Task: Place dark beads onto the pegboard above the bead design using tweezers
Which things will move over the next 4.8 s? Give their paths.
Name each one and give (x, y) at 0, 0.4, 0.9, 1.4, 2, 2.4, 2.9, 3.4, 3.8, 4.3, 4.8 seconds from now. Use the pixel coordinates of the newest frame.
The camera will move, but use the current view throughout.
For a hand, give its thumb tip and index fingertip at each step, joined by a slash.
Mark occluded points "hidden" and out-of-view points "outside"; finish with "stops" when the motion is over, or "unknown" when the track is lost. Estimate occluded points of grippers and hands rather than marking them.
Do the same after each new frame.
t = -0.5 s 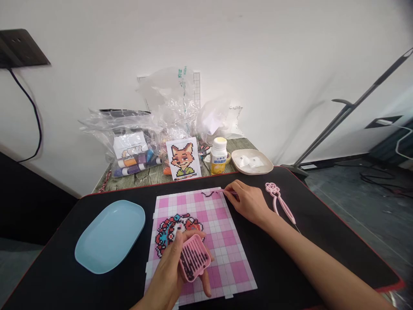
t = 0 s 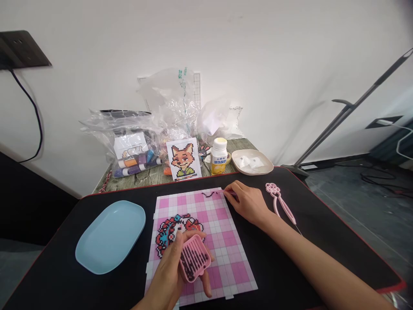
small pink tweezers: (227, 191) (227, 192) (228, 193) (212, 238) (207, 241) (207, 238) (226, 189) stops
right hand: (224, 192)/(227, 193) (224, 192)/(227, 192) (224, 192)/(226, 193) (210, 243)/(207, 237) (208, 245)/(205, 243) (209, 241)/(207, 238) (227, 189)/(230, 191) stops

